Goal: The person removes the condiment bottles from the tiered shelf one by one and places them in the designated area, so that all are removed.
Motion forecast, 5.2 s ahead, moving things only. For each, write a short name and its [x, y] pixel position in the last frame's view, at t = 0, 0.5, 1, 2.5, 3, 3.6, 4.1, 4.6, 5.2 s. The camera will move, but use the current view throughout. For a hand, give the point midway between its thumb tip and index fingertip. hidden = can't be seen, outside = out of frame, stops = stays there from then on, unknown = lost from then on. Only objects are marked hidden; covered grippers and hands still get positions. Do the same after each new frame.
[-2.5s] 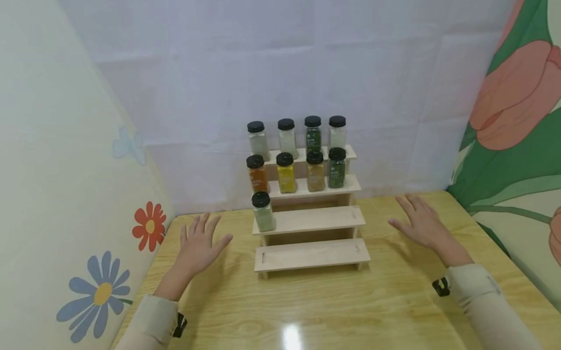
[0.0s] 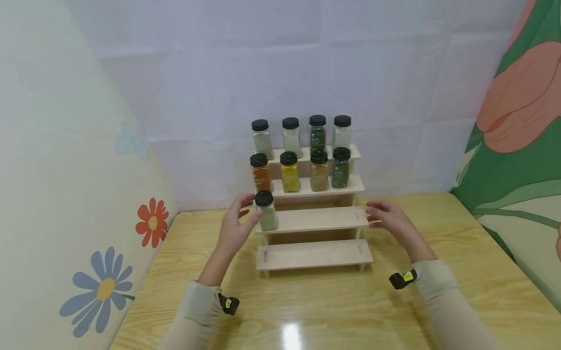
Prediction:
pale green spice jar with black lid: [266, 211] [266, 211] [267, 211] [258, 210] [242, 209] [237, 214] [238, 217] [239, 220] [242, 223]
left hand: [241, 201] [247, 200] [248, 199] [243, 197] [228, 196] [223, 201] [224, 205] [225, 209] [228, 212]

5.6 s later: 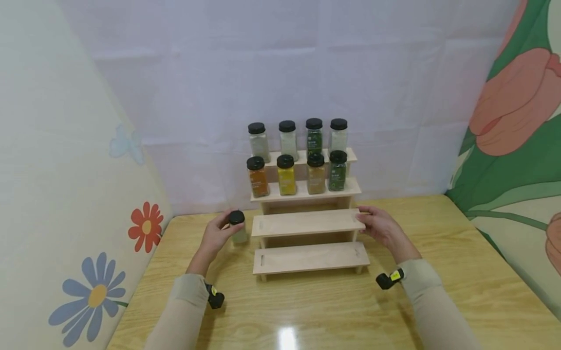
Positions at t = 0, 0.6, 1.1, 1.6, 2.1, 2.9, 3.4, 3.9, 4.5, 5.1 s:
orange spice jar with black lid: [258, 177] [258, 177] [258, 177] [258, 177] [258, 177] [258, 177] [257, 177] [249, 175] [229, 182] [219, 191]
left hand: [224, 215] [222, 216] [221, 195] [231, 171] [236, 166] [242, 166] [243, 166] [234, 163] [215, 171] [204, 181]

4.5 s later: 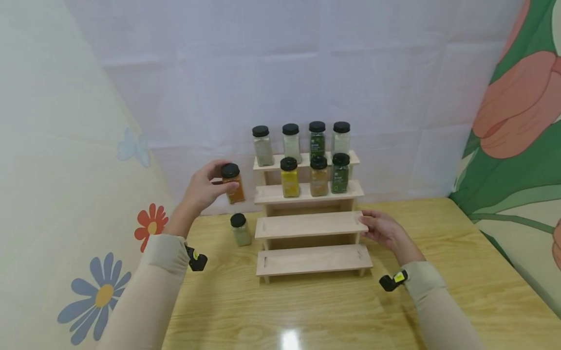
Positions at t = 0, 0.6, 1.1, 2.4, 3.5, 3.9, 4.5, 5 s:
orange spice jar with black lid: [233, 184] [224, 192] [217, 199] [214, 222] [219, 230] [218, 231] [219, 230] [218, 226]
left hand: [220, 173] [208, 183] [202, 190] [201, 213] [204, 222] [205, 223] [207, 223] [212, 205]

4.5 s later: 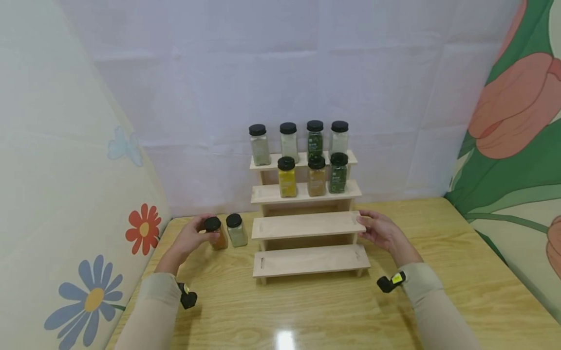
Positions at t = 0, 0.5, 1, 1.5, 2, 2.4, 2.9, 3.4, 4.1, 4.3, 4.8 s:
yellow spice jar with black lid: [287, 177] [287, 177] [287, 177] [287, 177] [287, 177] [287, 177] [287, 177] [287, 177] [287, 177] [283, 177] [265, 179]
left hand: [202, 223] [207, 206] [222, 194] [241, 183] [252, 174] [259, 172] [265, 169] [270, 167] [272, 167] [269, 166] [252, 169]

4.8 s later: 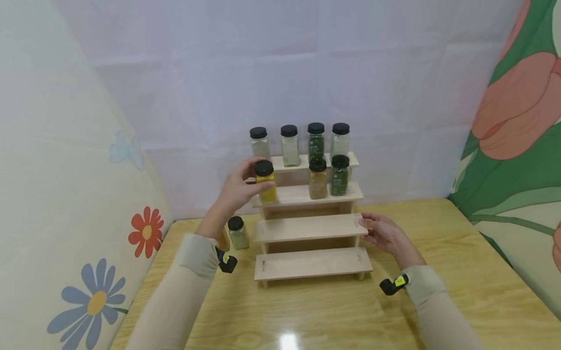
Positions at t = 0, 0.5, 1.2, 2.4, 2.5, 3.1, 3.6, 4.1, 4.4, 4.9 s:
yellow spice jar with black lid: [266, 182] [252, 186] [229, 194] [188, 210] [185, 211] [180, 220] [183, 227] [190, 233] [193, 236] [195, 240]
left hand: [253, 172] [238, 175] [215, 182] [175, 198] [172, 199] [164, 208] [169, 215] [176, 221] [179, 224] [180, 228]

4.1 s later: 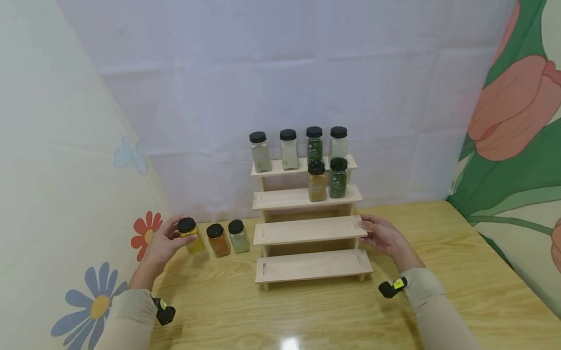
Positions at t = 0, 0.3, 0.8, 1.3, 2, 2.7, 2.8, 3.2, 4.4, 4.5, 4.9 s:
left hand: [177, 224] [180, 228] [182, 231] [184, 233] [183, 233] [182, 226] [182, 218] [198, 199] [265, 179] [269, 178] [282, 173]

